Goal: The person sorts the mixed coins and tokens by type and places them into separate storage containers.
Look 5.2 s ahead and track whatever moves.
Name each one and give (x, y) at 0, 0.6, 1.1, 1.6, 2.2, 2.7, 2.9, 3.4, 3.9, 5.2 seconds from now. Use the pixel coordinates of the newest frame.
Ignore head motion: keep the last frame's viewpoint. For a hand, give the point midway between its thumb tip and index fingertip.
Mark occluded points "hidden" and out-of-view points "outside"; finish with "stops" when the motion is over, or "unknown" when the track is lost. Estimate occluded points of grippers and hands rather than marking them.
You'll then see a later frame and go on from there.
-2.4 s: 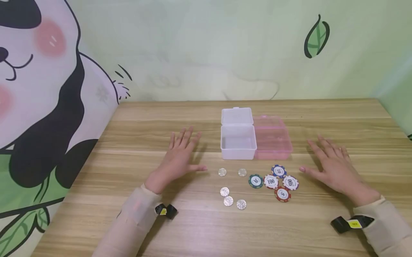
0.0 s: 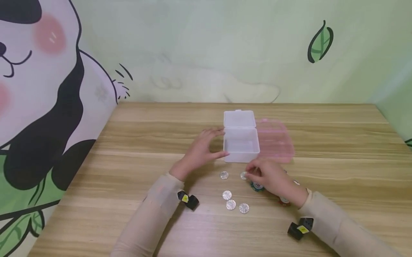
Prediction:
silver coin: (244, 176) (244, 176) (244, 175) (242, 168) (236, 143) hidden hidden hidden hidden hidden
right hand: (241, 171) (239, 172) (240, 173) (239, 166) (233, 143) (230, 147) (229, 148) (231, 148) (230, 146) (235, 175)

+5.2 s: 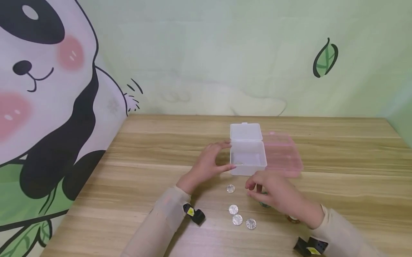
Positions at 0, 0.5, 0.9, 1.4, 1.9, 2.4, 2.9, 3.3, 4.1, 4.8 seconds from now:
silver coin: (251, 223) (251, 223) (251, 223) (250, 224) (250, 225) (251, 219) (250, 202) (249, 187) (243, 155) (239, 158)
right hand: (242, 187) (244, 212) (244, 216) (244, 216) (243, 216) (246, 210) (246, 194) (245, 181) (241, 153) (235, 154)

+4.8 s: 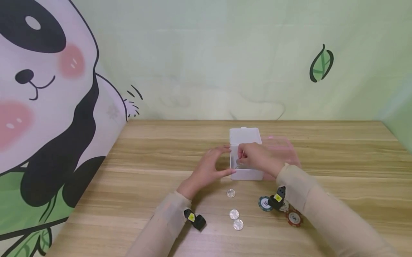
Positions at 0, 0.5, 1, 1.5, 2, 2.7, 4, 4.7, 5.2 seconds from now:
right hand: (235, 158) (235, 161) (235, 160) (234, 156) (235, 159) (234, 194) (235, 216) stops

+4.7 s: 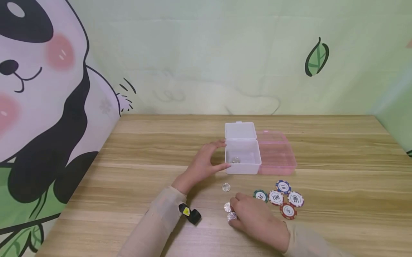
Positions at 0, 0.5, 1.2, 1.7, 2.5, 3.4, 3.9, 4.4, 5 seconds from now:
right hand: (228, 209) (230, 209) (229, 208) (229, 208) (226, 209) (224, 197) stops

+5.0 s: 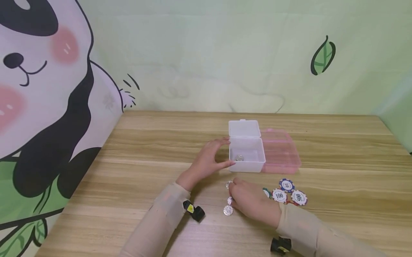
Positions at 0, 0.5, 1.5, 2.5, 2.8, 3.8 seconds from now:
silver coin: (230, 201) (232, 200) (237, 174) (238, 157) stops
right hand: (228, 193) (230, 194) (234, 171) (235, 153) (235, 153) (237, 149)

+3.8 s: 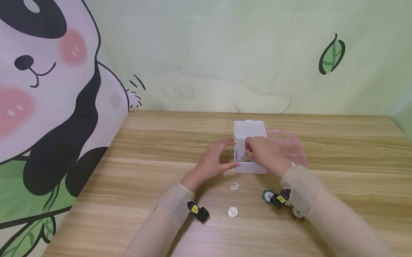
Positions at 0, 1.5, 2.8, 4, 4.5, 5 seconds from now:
silver coin: (232, 211) (232, 211) (232, 211) (236, 201) (243, 176) (246, 155)
right hand: (242, 150) (228, 200) (229, 204) (233, 194) (241, 172) (243, 153)

